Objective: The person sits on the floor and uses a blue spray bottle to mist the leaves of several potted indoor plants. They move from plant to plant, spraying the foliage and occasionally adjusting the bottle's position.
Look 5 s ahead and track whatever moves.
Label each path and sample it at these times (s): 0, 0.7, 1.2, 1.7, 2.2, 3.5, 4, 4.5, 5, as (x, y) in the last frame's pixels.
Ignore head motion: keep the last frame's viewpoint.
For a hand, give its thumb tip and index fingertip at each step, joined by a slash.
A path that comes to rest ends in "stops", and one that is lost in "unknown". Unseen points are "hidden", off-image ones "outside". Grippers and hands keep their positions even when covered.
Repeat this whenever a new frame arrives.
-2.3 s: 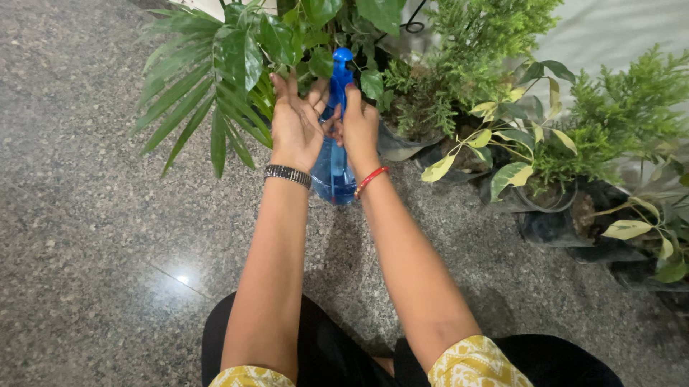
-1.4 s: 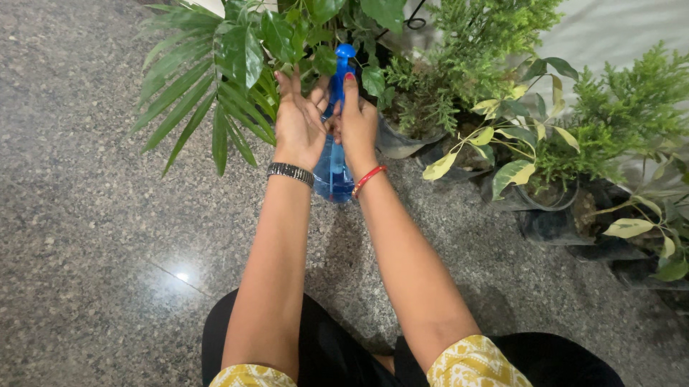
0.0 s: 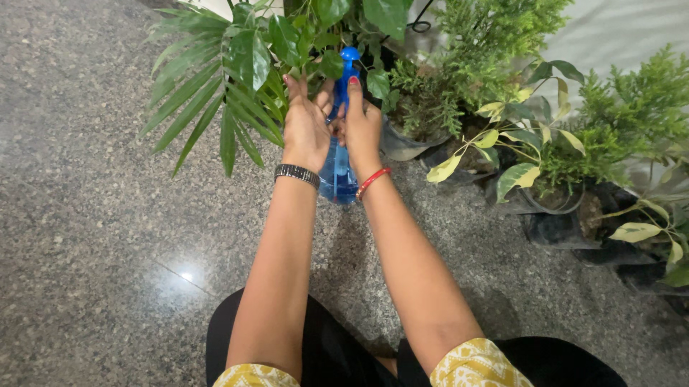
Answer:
left hand: (283, 79)/(307, 65) (284, 78)/(307, 64) (293, 72)/(333, 78) (292, 80)/(304, 73) (294, 76)/(309, 68) (293, 77)/(316, 69) (292, 78)/(303, 70) stops

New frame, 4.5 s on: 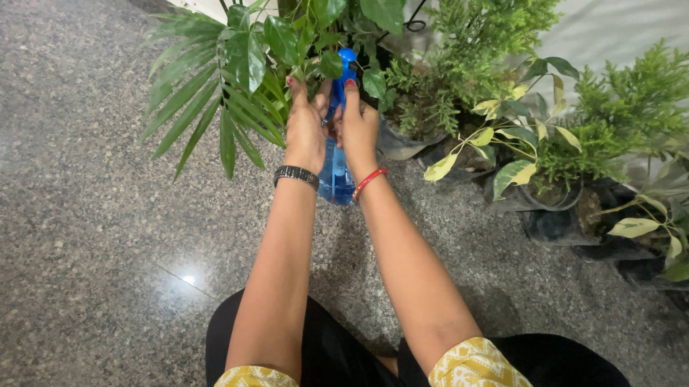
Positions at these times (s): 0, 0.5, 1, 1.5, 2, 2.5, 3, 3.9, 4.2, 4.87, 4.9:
left hand: (290, 81)/(303, 74) (289, 80)/(305, 71) (291, 79)/(311, 72) (289, 80)/(320, 80) (290, 79)/(322, 77) (287, 80)/(307, 73) (288, 82)/(305, 76) (289, 82)/(305, 75) (288, 82)/(306, 78) stops

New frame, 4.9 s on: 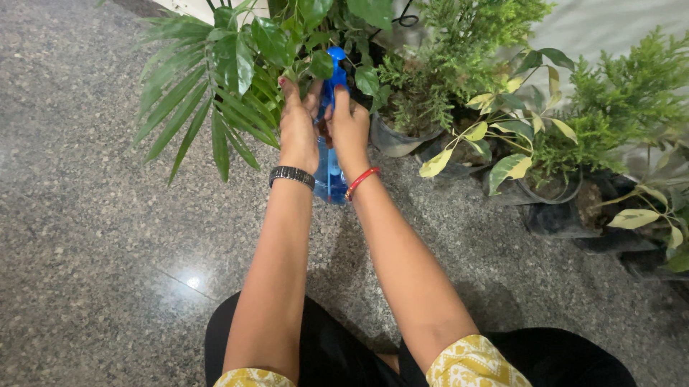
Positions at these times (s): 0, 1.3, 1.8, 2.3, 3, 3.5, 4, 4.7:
blue spray bottle: (331, 134) (416, 169) (413, 161) stops
left hand: (282, 83)/(304, 78) (415, 170)/(411, 118) (416, 167)/(410, 125) (414, 169)/(408, 128) (411, 172)/(407, 129) (410, 176)/(406, 130) stops
right hand: (342, 84)/(329, 117) (433, 127)/(410, 143) (430, 127)/(410, 139) (430, 129)/(412, 136) (427, 130)/(408, 144) (424, 131)/(406, 147) stops

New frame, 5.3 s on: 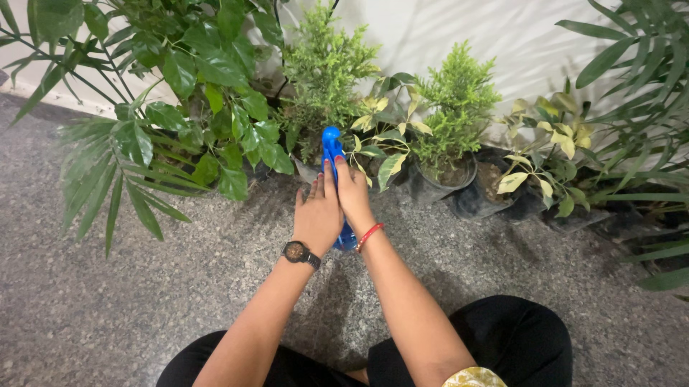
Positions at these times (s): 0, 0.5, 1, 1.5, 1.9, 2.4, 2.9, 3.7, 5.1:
blue spray bottle: (338, 189) (339, 190) (339, 189) (339, 191) (339, 191) (340, 190) (340, 189) (338, 194) (399, 203)
left hand: (336, 199)/(322, 163) (337, 201)/(323, 164) (337, 201)/(324, 163) (337, 202)/(324, 164) (337, 203)/(324, 164) (337, 200)/(324, 164) (336, 201)/(325, 164) (338, 211)/(323, 172) (392, 212)/(365, 165)
right hand: (340, 158)/(333, 182) (341, 157)/(334, 181) (342, 160)/(332, 180) (342, 159)/(333, 181) (342, 159)/(334, 182) (342, 159)/(335, 183) (344, 158)/(333, 180) (340, 168)/(331, 181) (427, 176)/(408, 202)

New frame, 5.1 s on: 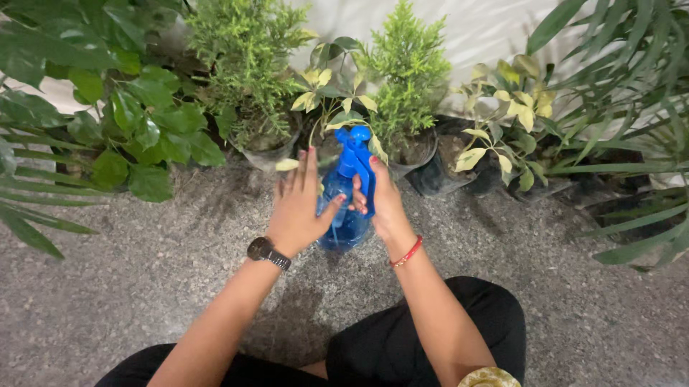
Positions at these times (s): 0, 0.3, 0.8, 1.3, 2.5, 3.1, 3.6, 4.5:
left hand: (341, 198)/(308, 148) (345, 215)/(327, 164) (339, 217)/(327, 172) (339, 214)/(328, 174) (337, 213)/(328, 175) (334, 212)/(327, 175) stops
right hand: (377, 157)/(359, 186) (364, 160)/(351, 185) (366, 161)/(350, 188) (366, 163)/(352, 189) (366, 164)/(352, 191) (364, 164)/(351, 190) (367, 164)/(353, 190) (372, 164)/(356, 188)

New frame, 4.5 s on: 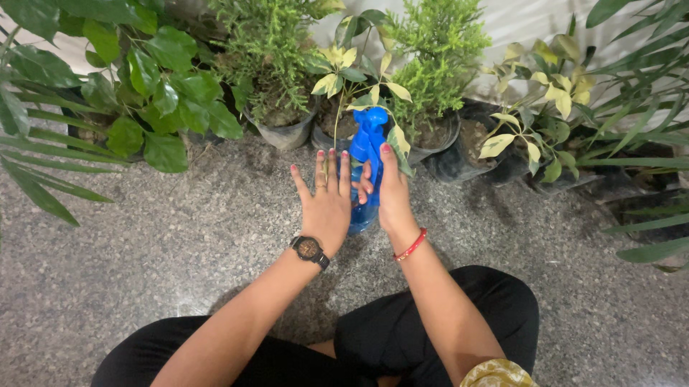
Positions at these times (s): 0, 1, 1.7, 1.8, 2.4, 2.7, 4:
blue spray bottle: (365, 169) (366, 170) (363, 171) (362, 173) (386, 196) (392, 217) (405, 177)
left hand: (342, 192)/(342, 154) (342, 191)/(344, 153) (339, 190)/(341, 152) (345, 190)/(340, 152) (370, 185)/(358, 143) (373, 198)/(362, 157) (399, 193)/(396, 147)
right hand: (390, 146)/(371, 172) (387, 148)/(370, 175) (384, 150)/(363, 175) (383, 148)/(364, 174) (400, 153)/(382, 181) (415, 172)/(387, 200) (427, 152)/(407, 171)

